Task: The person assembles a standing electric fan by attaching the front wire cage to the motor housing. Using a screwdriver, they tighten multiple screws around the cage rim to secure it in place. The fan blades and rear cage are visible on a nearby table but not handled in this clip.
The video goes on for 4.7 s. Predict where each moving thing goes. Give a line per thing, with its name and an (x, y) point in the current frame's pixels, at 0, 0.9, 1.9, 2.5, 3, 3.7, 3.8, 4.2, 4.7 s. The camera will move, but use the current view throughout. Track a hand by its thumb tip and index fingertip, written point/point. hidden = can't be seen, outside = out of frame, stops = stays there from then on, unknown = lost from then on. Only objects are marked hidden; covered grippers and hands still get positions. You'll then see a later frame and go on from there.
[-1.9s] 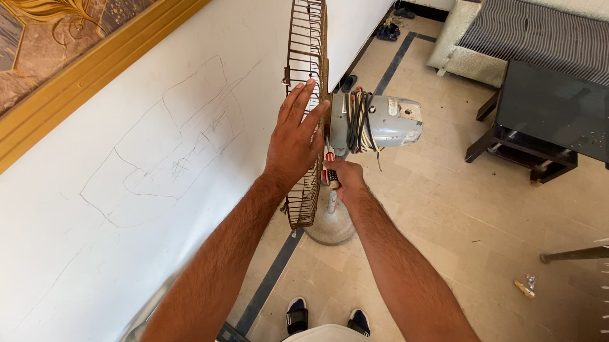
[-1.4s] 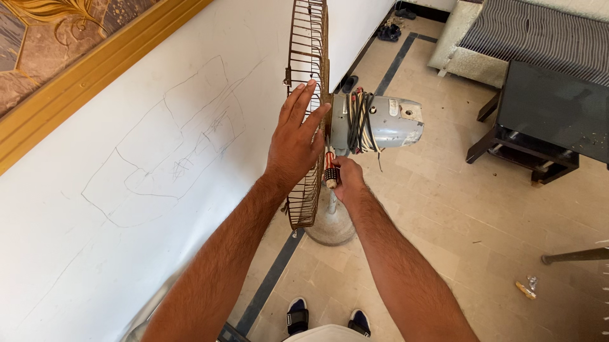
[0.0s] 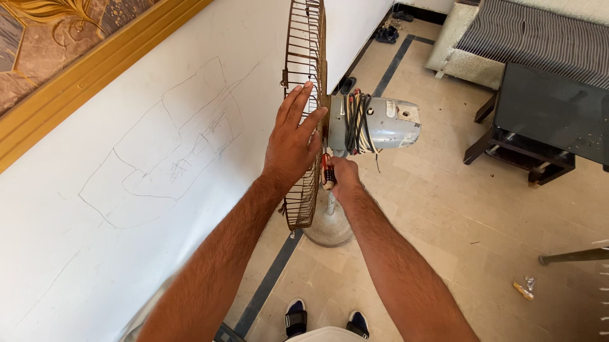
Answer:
left hand: (314, 132)/(323, 111) (312, 133)/(320, 113) (312, 131)/(320, 115) (309, 131)/(318, 114) (311, 131)/(318, 114) (310, 141)/(309, 113) (313, 162)/(310, 145) (332, 195)/(312, 173) (339, 182)/(320, 180)

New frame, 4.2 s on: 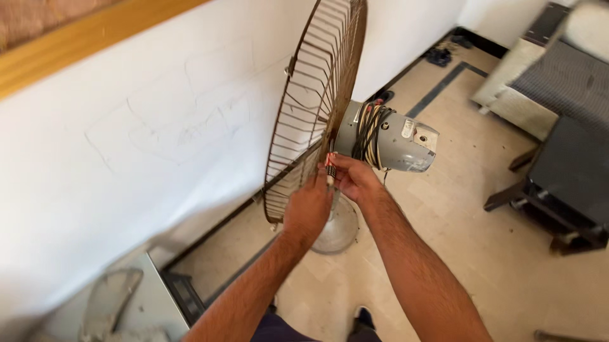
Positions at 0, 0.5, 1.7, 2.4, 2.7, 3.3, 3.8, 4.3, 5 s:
left hand: (332, 193)/(319, 167) (343, 183)/(325, 175) (334, 184)/(319, 185) (338, 182)/(323, 182) (337, 183)/(322, 184) (338, 182)/(323, 182) (339, 184)/(323, 181) (337, 184)/(322, 181) (331, 182)/(322, 186)
right hand: (334, 158)/(331, 158) (344, 161)/(339, 158) (354, 140)/(348, 136) (355, 135)/(350, 133) (357, 135)/(351, 132) (356, 136)/(350, 132) (356, 136)/(351, 132) (357, 139)/(351, 134) (357, 143)/(348, 135)

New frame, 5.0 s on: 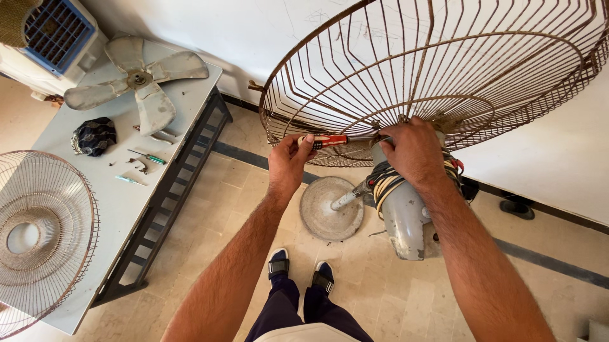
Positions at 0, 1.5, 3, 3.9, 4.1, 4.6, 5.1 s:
screwdriver with stars-and-stripes handle: (329, 141) (333, 149) (334, 150) (331, 155) (337, 149) (417, 139) (470, 122)
left hand: (310, 138)/(308, 139) (323, 150)/(314, 155) (329, 159)/(319, 152) (319, 147)/(319, 153) (324, 145)/(324, 145) (355, 137)/(360, 138) (373, 141)/(370, 135)
right hand: (379, 148)/(384, 136) (378, 145)/(384, 137) (377, 143)/(384, 135) (382, 147)/(384, 132) (380, 149)/(377, 130) (421, 148)/(428, 134) (457, 135)/(461, 151)

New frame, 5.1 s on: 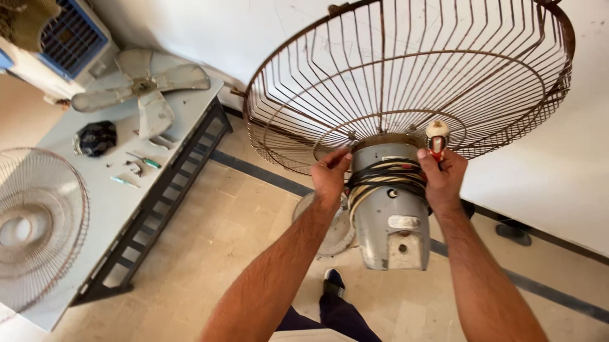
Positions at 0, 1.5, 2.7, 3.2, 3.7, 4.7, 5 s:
screwdriver with stars-and-stripes handle: (437, 142) (455, 127) (446, 141) stops
right hand: (424, 153)/(429, 168) (431, 130)/(425, 134) (415, 136)/(413, 134) stops

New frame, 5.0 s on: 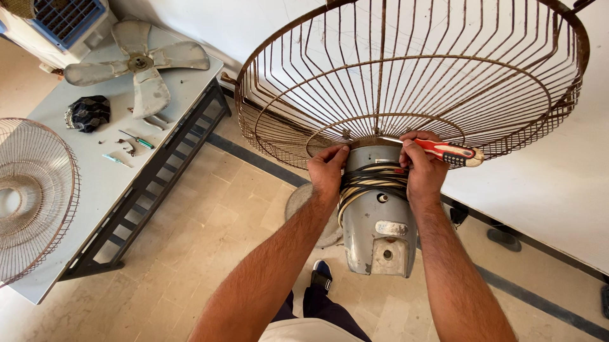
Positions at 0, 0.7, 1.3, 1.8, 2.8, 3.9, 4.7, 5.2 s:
screwdriver with stars-and-stripes handle: (439, 150) (438, 150) (440, 151) (446, 146) (289, 140) (68, 110) (109, 140) (108, 141)
small dark screw: (347, 143) (348, 144) (347, 144) (348, 146) (262, 157) (59, 127) (107, 153) (108, 153)
left hand: (346, 148)/(346, 147) (347, 148)/(347, 147) (345, 147)/(344, 150) (345, 149)/(347, 152) (257, 160)/(262, 158) outside/(9, 167) (21, 149)/(30, 152) (27, 158)/(36, 159)
right hand: (407, 142)/(406, 139) (407, 143)/(406, 139) (408, 143)/(407, 140) (419, 134)/(413, 141) (266, 162)/(266, 157) (61, 127)/(65, 128) (109, 148)/(114, 148) (109, 149)/(114, 149)

